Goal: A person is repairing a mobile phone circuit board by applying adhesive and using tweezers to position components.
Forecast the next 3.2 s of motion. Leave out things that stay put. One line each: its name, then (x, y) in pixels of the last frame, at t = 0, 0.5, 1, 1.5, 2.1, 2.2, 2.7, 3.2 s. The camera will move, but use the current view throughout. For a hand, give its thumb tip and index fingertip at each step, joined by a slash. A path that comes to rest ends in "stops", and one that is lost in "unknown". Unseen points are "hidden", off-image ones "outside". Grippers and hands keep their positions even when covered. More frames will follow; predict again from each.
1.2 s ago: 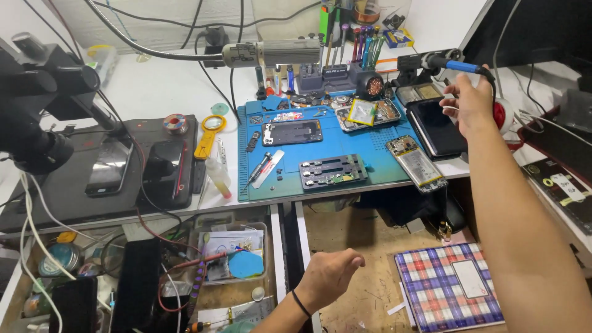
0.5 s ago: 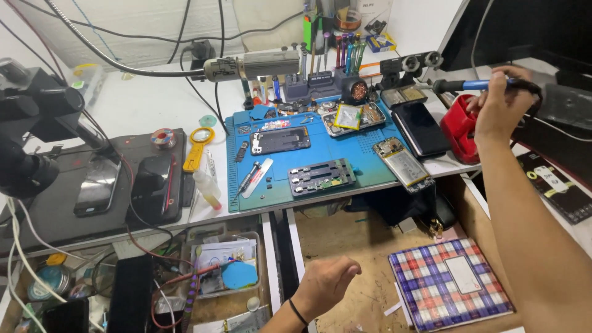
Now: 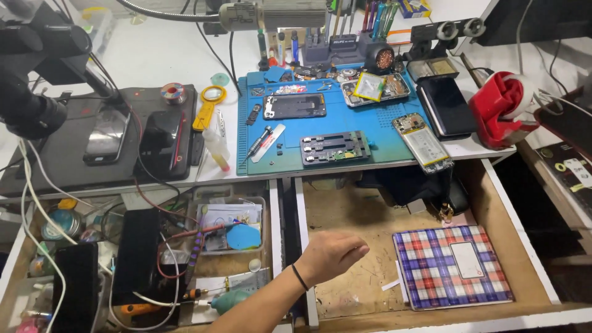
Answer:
blue-handled soldering iron: (470, 96) (447, 134) (425, 170) (427, 172) (420, 173) (419, 176) (415, 178) (411, 179)
left hand: (366, 249)/(361, 251) (362, 244)/(364, 232) (333, 204)/(316, 172) (322, 172)/(310, 113) (325, 168)/(314, 110) (326, 168)/(313, 110) (330, 210)/(336, 208) (331, 216)/(336, 216)

